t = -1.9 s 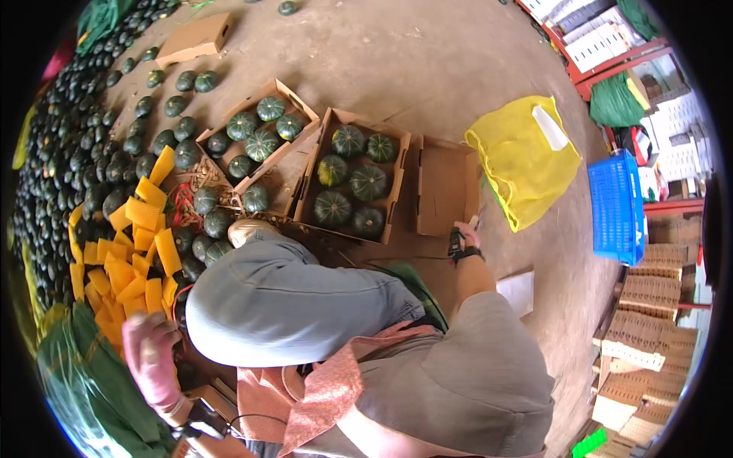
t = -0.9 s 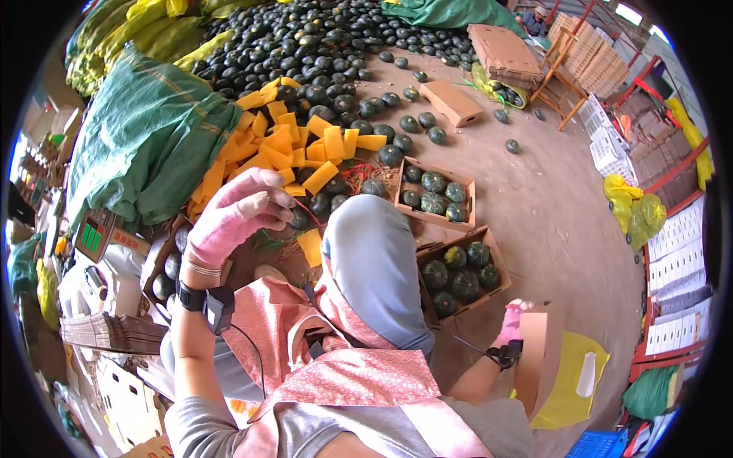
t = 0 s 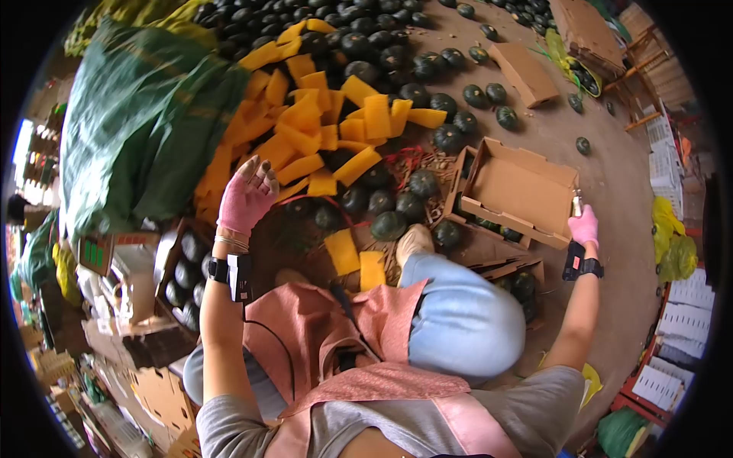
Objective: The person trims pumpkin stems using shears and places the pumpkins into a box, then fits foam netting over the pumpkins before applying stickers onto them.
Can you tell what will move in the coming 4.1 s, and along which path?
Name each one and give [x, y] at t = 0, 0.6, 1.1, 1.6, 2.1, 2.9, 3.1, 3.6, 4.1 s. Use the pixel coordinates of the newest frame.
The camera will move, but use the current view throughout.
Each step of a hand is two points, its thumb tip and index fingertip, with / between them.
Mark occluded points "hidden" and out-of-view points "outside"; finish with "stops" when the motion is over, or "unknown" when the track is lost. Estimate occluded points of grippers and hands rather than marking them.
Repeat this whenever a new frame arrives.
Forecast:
pink-handled pruning shears: [577, 203] [490, 161] [497, 151] [514, 139] [484, 147] [516, 148] [512, 153] [545, 193] [541, 196]
shallow cardboard box: [521, 192] [519, 186] [500, 180] stops
dark green pumpkin: [448, 139] [451, 135] [446, 129] [478, 147] [489, 157] stops
green striped pumpkin: [415, 97] [415, 97] [415, 97] [415, 97] [416, 95] [466, 121] [485, 148] [520, 184] [518, 189]
left hand: [248, 164]/[255, 159] [445, 153]/[455, 129] [459, 131]/[451, 119] [476, 124]/[478, 128] [420, 104]/[428, 89] [450, 96]/[466, 109] [474, 134]/[477, 131] [447, 158]/[453, 151] [380, 73]/[381, 57]
right hand: [575, 217]/[580, 211] [487, 171]/[500, 170] [483, 156]/[488, 156] [489, 140]/[490, 137] [489, 158]/[507, 146] [493, 148]/[498, 147] [491, 153]/[496, 146] [529, 184]/[523, 188] [523, 188]/[524, 195]

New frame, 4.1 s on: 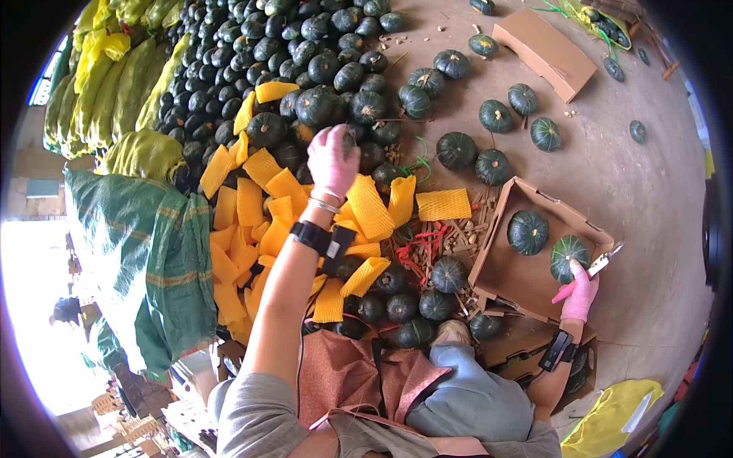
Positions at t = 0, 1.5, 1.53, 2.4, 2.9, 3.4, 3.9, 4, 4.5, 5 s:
pink-handled pruning shears: [599, 263] [471, 239] [470, 239] [590, 229] [551, 226] [603, 258] [605, 263] [605, 267] [607, 268] [631, 275]
green striped pumpkin: [569, 258] [569, 247] [569, 247] [573, 252] [563, 237] [581, 253] stops
grey-green pumpkin: [338, 144] [412, 219] [413, 220] [475, 257] [539, 280] stops
small dark green pumpkin: [386, 177] [386, 177] [386, 177] [386, 177] [386, 177] [386, 177] [398, 180] [393, 175] [512, 265] [510, 260]
left hand: [352, 148]/[345, 127] [356, 198]/[422, 184] [357, 199]/[423, 185] [473, 257]/[489, 231] [539, 298]/[545, 257] [473, 197]/[462, 170] [409, 191]/[394, 169] [403, 183]/[391, 162] [512, 291]/[520, 272] [493, 176]/[507, 158]
right hand: [575, 260]/[578, 258] [463, 265]/[498, 229] [464, 266]/[498, 229] [570, 241]/[568, 236] [550, 236]/[569, 225] [582, 258]/[602, 244] [581, 263]/[600, 250] [582, 265]/[602, 254] [583, 261]/[604, 252] [606, 269]/[621, 262]

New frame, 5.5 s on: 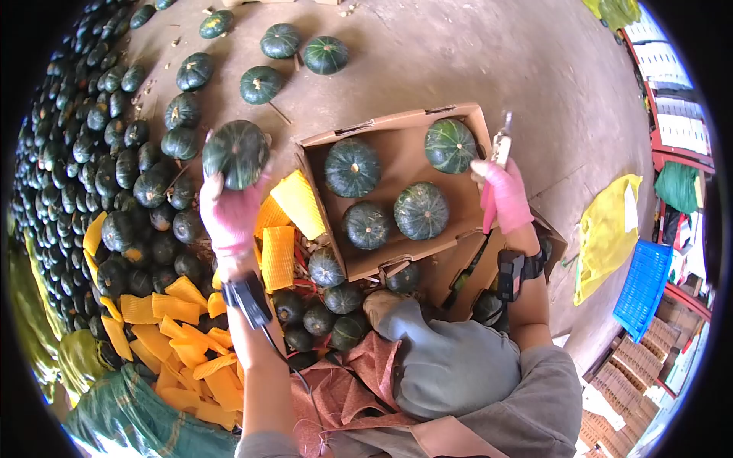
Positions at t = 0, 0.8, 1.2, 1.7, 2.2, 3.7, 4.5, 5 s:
pink-handled pruning shears: [500, 151] [483, 179] [491, 168] [500, 135] outside outside [539, 149] [645, 170]
shallow cardboard box: outside outside outside outside outside outside [334, 145] [383, 156]
grey-green pumpkin: [421, 211] [453, 199] [466, 194] [460, 198] [460, 198] [460, 198] hidden hidden
dark green pumpkin: [237, 155] [434, 214] [418, 207] [406, 195] [406, 195] [406, 195] hidden hidden
left hand: [217, 170]/[222, 133] [398, 215]/[397, 187] [431, 229]/[432, 205] [285, 201]/[269, 181] [212, 260]/[193, 245] [198, 255]/[185, 250] [231, 292]/[143, 233] [310, 208]/[280, 179]
right hand: [477, 162]/[482, 160] [453, 220]/[450, 181] [482, 198]/[503, 180] [473, 152]/[488, 138] [384, 1]/outside [299, 5]/outside [575, 232]/[539, 185] [644, 197]/[616, 158]

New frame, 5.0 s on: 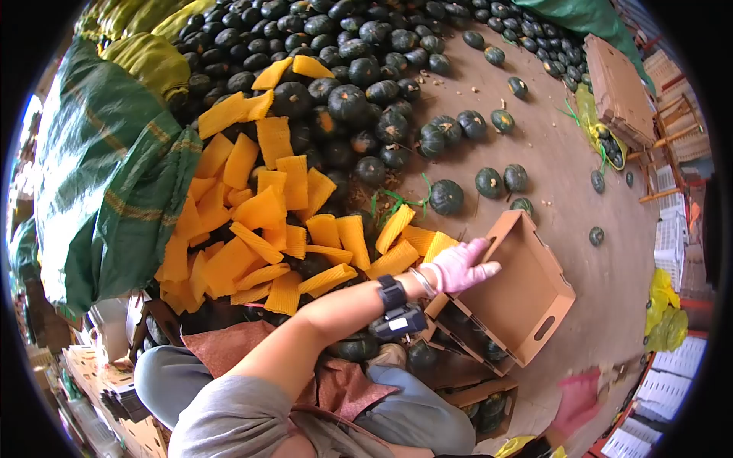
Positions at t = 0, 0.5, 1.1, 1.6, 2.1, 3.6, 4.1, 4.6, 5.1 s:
pink-handled pruning shears: [609, 376] [511, 121] [470, 124] [533, 171] [462, 263] [410, 266] [396, 259] [493, 257] [529, 271]
dark green pumpkin: [444, 132] [444, 132] [442, 135] [466, 184] [385, 251] [357, 245] [354, 250] [434, 274] [480, 279]
left hand: [494, 269]/[480, 240] [352, 184]/[350, 179] [351, 190]/[350, 183] [391, 230]/[389, 161] [335, 215]/[396, 211] [324, 238]/[351, 200] [334, 254]/[345, 210] [416, 257]/[431, 242] [399, 178]/[392, 155]
right hand: [601, 388]/[599, 365] [490, 133]/[490, 134] [443, 127]/[452, 137] [491, 179]/[487, 168] [468, 290]/[496, 253] [418, 297]/[442, 271] [405, 280]/[416, 278] [452, 288]/[450, 266] [518, 287]/[543, 280]

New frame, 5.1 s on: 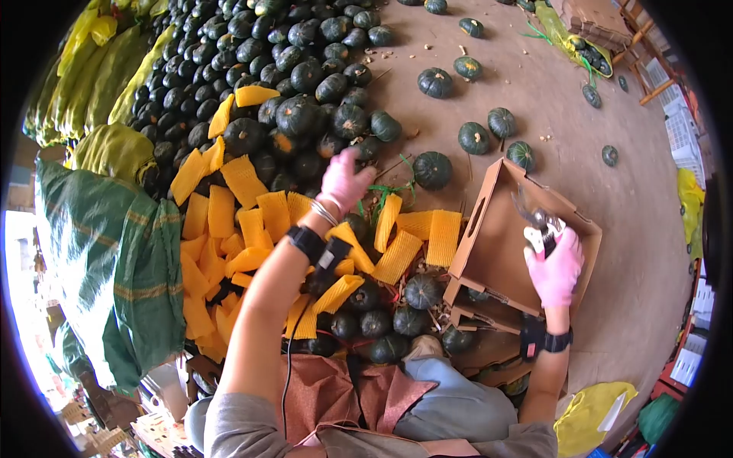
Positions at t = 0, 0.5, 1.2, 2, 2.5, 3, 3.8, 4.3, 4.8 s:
pink-handled pruning shears: [541, 227] [546, 244] [452, 255] [462, 226] [533, 188] [549, 233] [556, 254] [520, 239] [560, 267]
dark green pumpkin: [486, 254] [531, 243] stops
dark green pumpkin: [363, 149] [353, 124] [383, 225] [403, 244] [459, 220] [506, 200] stops
dark green pumpkin: [299, 117] [299, 117] [299, 117] [299, 117] [303, 118] [322, 141] [493, 249] stops
left hand: [372, 171]/[357, 150] [369, 139]/[353, 110] [335, 224]/[382, 182] [369, 238]/[391, 212] [308, 136]/[297, 97] [307, 135]/[326, 123] [480, 276]/[481, 229] [337, 170]/[324, 146] [391, 113]/[366, 104]
right hand: [534, 247]/[559, 233] [528, 269]/[547, 241] [448, 290]/[482, 257] [436, 267]/[427, 253] [526, 207]/[556, 196] [526, 247]/[553, 225] [508, 284]/[520, 246] [506, 262]/[521, 251] [537, 278]/[559, 265]

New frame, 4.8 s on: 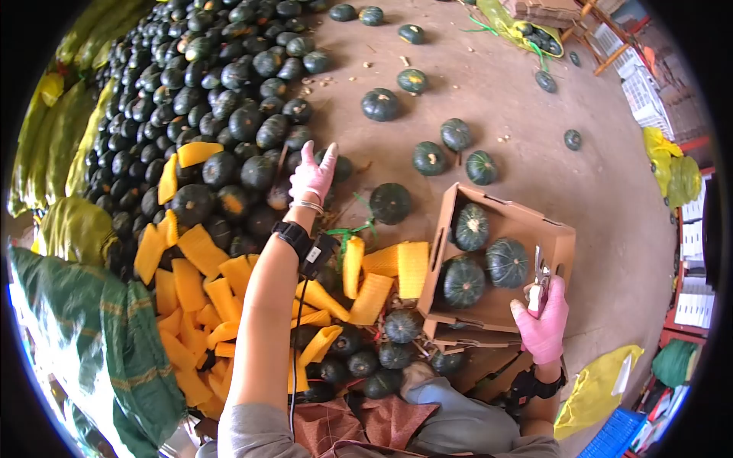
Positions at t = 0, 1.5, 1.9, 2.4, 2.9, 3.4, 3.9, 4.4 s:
pink-handled pruning shears: [537, 289] [474, 316] [562, 268] [567, 248] [545, 264] [431, 344] [444, 321] [473, 301]
green striped pumpkin: [336, 168] [405, 345] [557, 272] [548, 249] stops
small dark green pumpkin: hidden hidden hidden [209, 222] [214, 205] [330, 274] [348, 298] [291, 284]
left hand: [337, 151]/[310, 144] [430, 343]/[429, 308] [363, 311]/[371, 305] [226, 225]/[205, 207] [225, 217]/[207, 191] [294, 261]/[326, 254] [340, 296]/[344, 269] [295, 256]/[292, 224]
right hand: [514, 303]/[535, 286] [431, 375]/[434, 330] [548, 273]/[560, 258] [551, 260]/[562, 257] [536, 278]/[562, 259] [448, 351]/[464, 322] [450, 338]/[477, 309] [471, 314]/[503, 279]

